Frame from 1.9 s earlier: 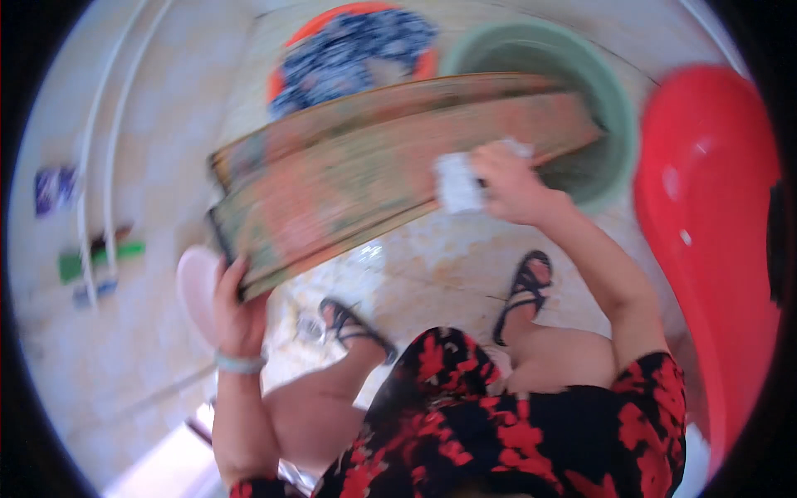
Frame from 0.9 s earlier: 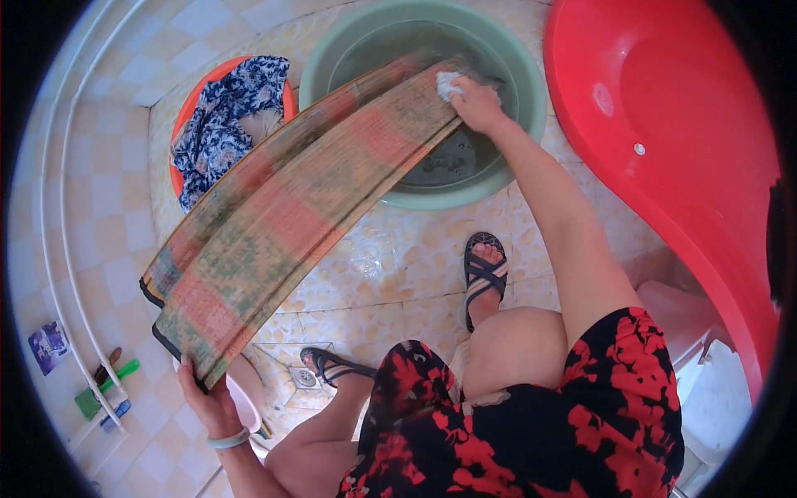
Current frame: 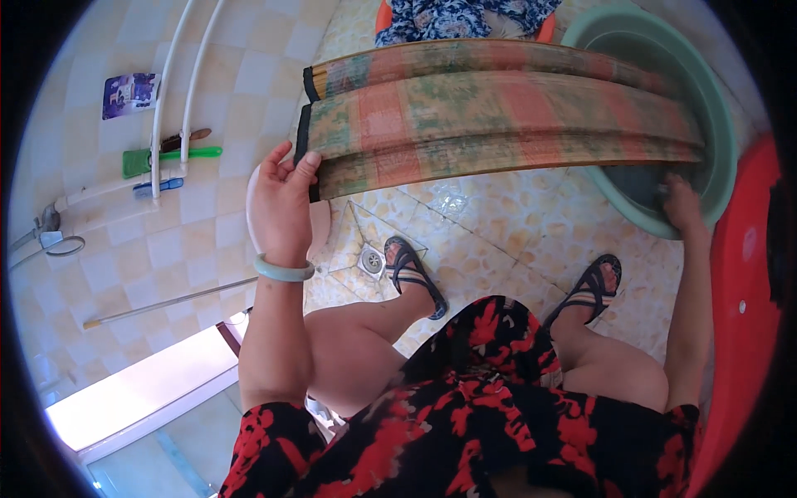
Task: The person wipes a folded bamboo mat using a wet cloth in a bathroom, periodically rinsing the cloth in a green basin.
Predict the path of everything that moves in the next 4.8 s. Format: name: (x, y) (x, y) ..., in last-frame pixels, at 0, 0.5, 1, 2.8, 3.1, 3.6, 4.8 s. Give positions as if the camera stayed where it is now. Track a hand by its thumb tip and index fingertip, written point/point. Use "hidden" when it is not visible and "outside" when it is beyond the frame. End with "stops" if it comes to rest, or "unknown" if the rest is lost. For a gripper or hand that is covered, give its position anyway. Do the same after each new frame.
folded bamboo mat: (508, 110) (524, 115) (515, 106) (532, 112) (514, 115) (515, 119) (497, 121)
white cloth: (666, 188) (660, 182) (654, 118) (341, 128) (533, 87) (675, 119) (476, 103)
left hand: (312, 155)/(298, 148) (296, 134)/(280, 107) (314, 149)/(334, 143) (311, 151)/(333, 141) (307, 159)/(326, 153) (300, 170)/(319, 160) (318, 176)/(328, 167)
right hand: (669, 193)/(666, 176) (666, 187)/(665, 177) (652, 116)/(654, 109) (348, 149)/(331, 132) (550, 109)/(535, 89) (674, 134)/(679, 131) (505, 125)/(500, 115)

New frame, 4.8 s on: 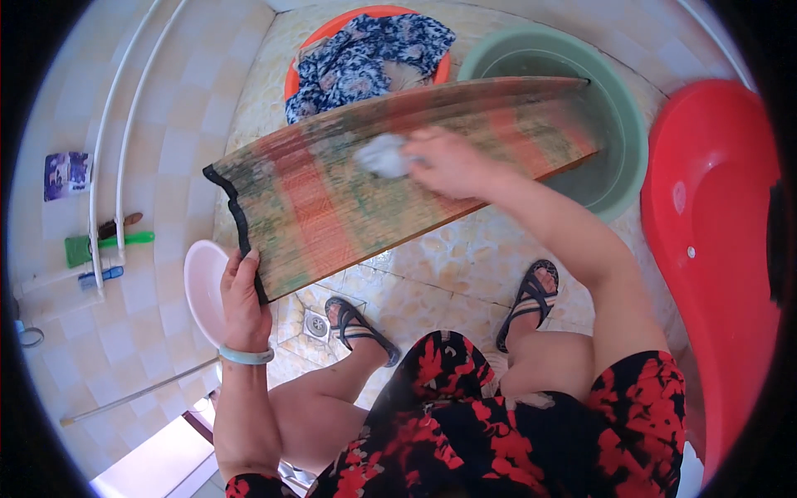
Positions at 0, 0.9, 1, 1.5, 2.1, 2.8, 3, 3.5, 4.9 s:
folded bamboo mat: (405, 168) (395, 176) (395, 175) (384, 178) (368, 188) (343, 190) stops
white cloth: (384, 156) (347, 176) (388, 162) (393, 163) (447, 160) (439, 163) (443, 158) (442, 158) (448, 153)
left hand: (250, 251)/(257, 241) (258, 255)/(265, 242) (258, 254)/(265, 240) (263, 260)/(270, 243) (268, 269)/(268, 245) (275, 266)/(275, 240) (275, 265)/(275, 239) (279, 264)/(280, 239) (279, 260)/(281, 238)
right hand: (413, 170)/(407, 162) (368, 191)/(379, 182) (407, 172)/(415, 169) (417, 171)/(423, 163) (412, 167)/(444, 161) (398, 170)/(432, 156) (403, 168)/(436, 157) (405, 166)/(434, 151) (411, 160)/(439, 144)

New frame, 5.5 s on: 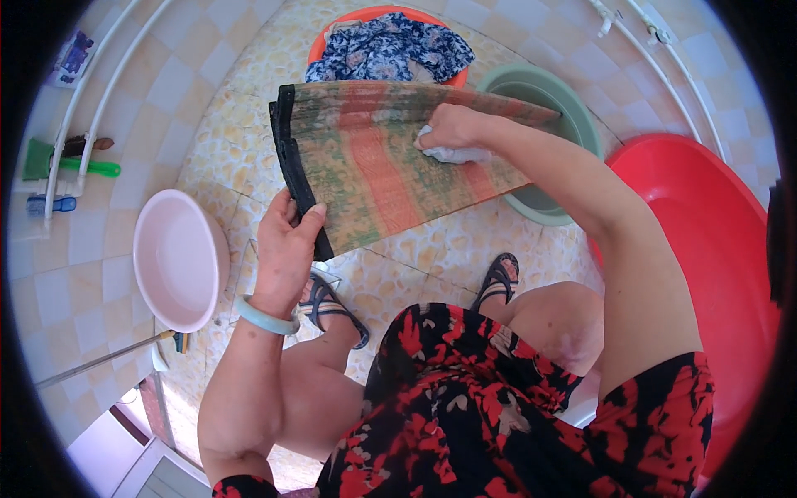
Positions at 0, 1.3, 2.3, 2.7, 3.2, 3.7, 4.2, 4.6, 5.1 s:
white cloth: (448, 149) (454, 150) (460, 151) (460, 152) (459, 152) (453, 153) (466, 152) (458, 153) (455, 153)
right hand: (422, 148)/(443, 140) (426, 152)/(448, 144) (428, 156)/(450, 146) (431, 156)/(450, 146) (431, 153)/(454, 147) (427, 150)/(447, 145) (439, 149)/(459, 144) (434, 152)/(453, 143) (430, 152)/(449, 144)

